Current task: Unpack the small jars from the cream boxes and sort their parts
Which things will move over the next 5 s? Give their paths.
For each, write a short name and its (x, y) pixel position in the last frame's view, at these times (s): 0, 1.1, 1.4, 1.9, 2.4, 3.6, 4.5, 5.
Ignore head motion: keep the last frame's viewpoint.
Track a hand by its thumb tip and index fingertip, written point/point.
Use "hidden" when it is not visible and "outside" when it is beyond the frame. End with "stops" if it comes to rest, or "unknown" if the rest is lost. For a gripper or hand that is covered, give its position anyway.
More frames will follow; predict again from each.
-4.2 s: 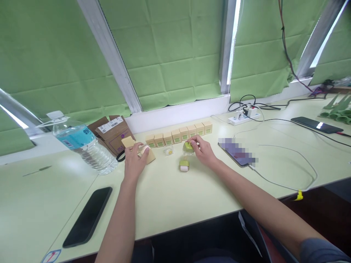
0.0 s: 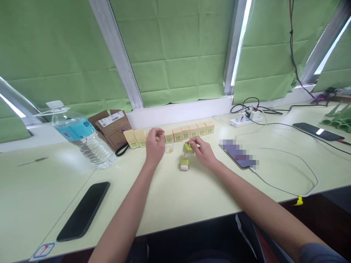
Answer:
green jar lid: (188, 146) (188, 149) (187, 148) (179, 145) (179, 147) (181, 148) (170, 145) (164, 146)
small white jar: hidden hidden hidden hidden (183, 150) (186, 148) (175, 146) (168, 146)
clear plastic cover: (188, 152) (186, 155) (184, 154) (180, 151) (184, 151) (187, 150) (186, 147) (186, 147)
left hand: (162, 136)/(164, 133) (187, 154)/(186, 146) (187, 154)/(186, 142) (184, 151)/(176, 144) (185, 150)/(174, 148) (176, 144)/(177, 147) (164, 142)/(165, 145) (162, 143)/(161, 145)
right hand: (192, 142)/(189, 144) (192, 142)/(189, 145) (191, 143)/(187, 143) (189, 151)/(187, 143) (181, 159)/(182, 143) (182, 156)/(180, 140) (184, 153)/(182, 140) (185, 153)/(183, 139)

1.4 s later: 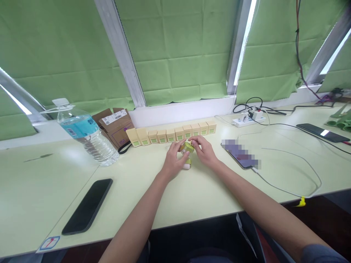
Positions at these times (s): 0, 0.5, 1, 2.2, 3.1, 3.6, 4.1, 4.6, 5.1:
green jar lid: (189, 147) (181, 143) (181, 145) (183, 146) (172, 143) (166, 144) (164, 152) (167, 156) (169, 156)
small white jar: hidden hidden (185, 148) (187, 147) (176, 144) (170, 145) (166, 155) hidden hidden
clear plastic cover: (186, 152) (181, 149) (185, 150) (189, 148) stops
left hand: (189, 153)/(187, 140) (186, 149)/(178, 142) (187, 148)/(175, 146) (178, 142)/(178, 146) (166, 140)/(167, 144) (163, 141)/(162, 143) (167, 143)/(164, 145) (170, 147)/(166, 145) (172, 148)/(171, 146)
right hand: (193, 141)/(189, 142) (191, 150)/(189, 141) (183, 158)/(184, 141) (183, 154)/(182, 138) (185, 152)/(184, 138) (187, 151)/(185, 138) (189, 151)/(188, 139) (192, 149)/(192, 140) (194, 147)/(193, 146)

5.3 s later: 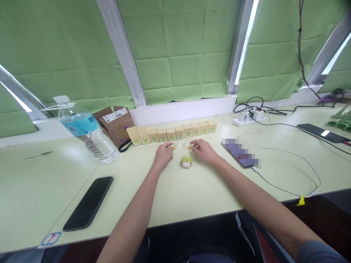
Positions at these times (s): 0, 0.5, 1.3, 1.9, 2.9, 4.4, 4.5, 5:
green jar lid: (171, 155) (174, 151) (180, 145) (184, 144) (183, 148) (181, 148) (181, 149) (182, 146)
small white jar: hidden hidden (180, 149) (188, 146) (188, 148) (186, 148) (186, 149) (187, 145)
left hand: (173, 148)/(174, 144) (176, 146)/(175, 141) (180, 143)/(175, 143) (186, 145)/(184, 139) (188, 148)/(189, 143) (183, 148)/(187, 146) (183, 147)/(187, 145) (185, 146)/(188, 142)
right hand: (193, 147)/(190, 145) (191, 149)/(185, 141) (183, 155)/(182, 143) (183, 153)/(185, 145) (185, 152)/(187, 147) (185, 151)/(183, 146) (185, 151)/(183, 146) (187, 148)/(184, 142)

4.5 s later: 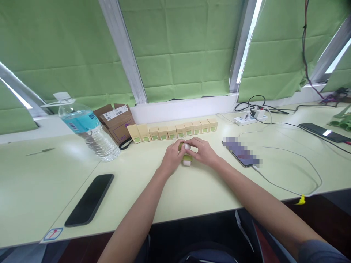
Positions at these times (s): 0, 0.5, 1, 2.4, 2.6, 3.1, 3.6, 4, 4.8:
green jar lid: (182, 147) (182, 144) (182, 144) (179, 143) (179, 143) (183, 143) (185, 145) (188, 144) (189, 142)
small white jar: (186, 147) (187, 143) (188, 140) (201, 149) (201, 148) hidden hidden hidden hidden
left hand: (184, 145)/(187, 144) (185, 144)/(188, 140) (187, 149)/(186, 139) (184, 147)/(182, 138) (184, 147)/(182, 139) (187, 148)/(186, 138) (189, 152)/(190, 138) (186, 150)/(187, 138) (184, 146)/(185, 144)
right hand: (186, 150)/(183, 144) (188, 146)/(185, 140) (189, 144)/(187, 138) (202, 149)/(203, 146) (201, 147)/(202, 145) (191, 145)/(187, 143) (189, 147)/(188, 147) (191, 144)/(188, 143) (190, 142)/(186, 142)

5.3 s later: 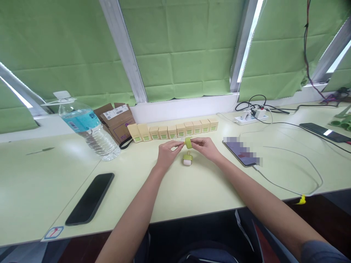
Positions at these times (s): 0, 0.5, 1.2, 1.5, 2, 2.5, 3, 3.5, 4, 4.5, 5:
green jar lid: (188, 143) (188, 144) (188, 143) (189, 142) (187, 146) (186, 144) (177, 141) (176, 141) (169, 144) (155, 148) (152, 150)
tiny yellow spoon: hidden hidden hidden hidden hidden hidden (186, 155) (192, 178) stops
left hand: (183, 145)/(185, 144) (185, 146)/(185, 145) (186, 146)/(186, 142) (189, 149)/(187, 135) (190, 152)/(192, 140) (187, 151)/(190, 139) (180, 146)/(180, 135) (179, 147)/(180, 135) (174, 146)/(168, 140) (158, 150)/(154, 147) (157, 146)/(152, 142)
right hand: (190, 144)/(186, 142) (189, 145)/(185, 144) (189, 144)/(187, 144) (190, 144)/(190, 145) (190, 147)/(188, 146) (190, 145)/(190, 146) (189, 155)/(186, 156) (195, 177)/(195, 178) (190, 153)/(196, 162) (192, 149)/(191, 153) (192, 149)/(190, 152)

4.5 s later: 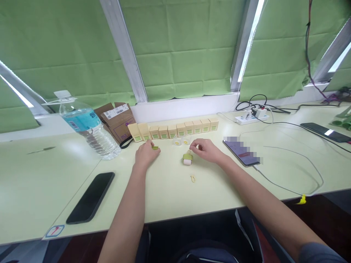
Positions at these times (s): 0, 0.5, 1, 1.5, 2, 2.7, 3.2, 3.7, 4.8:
small white jar with green lid: (188, 159) (188, 159) (188, 155) (186, 152) (185, 147) stops
left hand: (158, 149)/(154, 147) (158, 146)/(152, 142) (186, 148)/(189, 148) (191, 154)/(191, 147) (188, 146)/(186, 140) (186, 145)/(186, 142) (186, 145)/(188, 143) (187, 147)/(188, 146) (184, 147)/(189, 149)
right hand: (192, 148)/(192, 152) (192, 149)/(191, 151) (187, 163)/(184, 153) (188, 160)/(183, 150) (186, 154)/(185, 142) (186, 150)/(189, 147) (186, 151)/(187, 146) (186, 153)/(184, 145) (187, 151)/(185, 149)

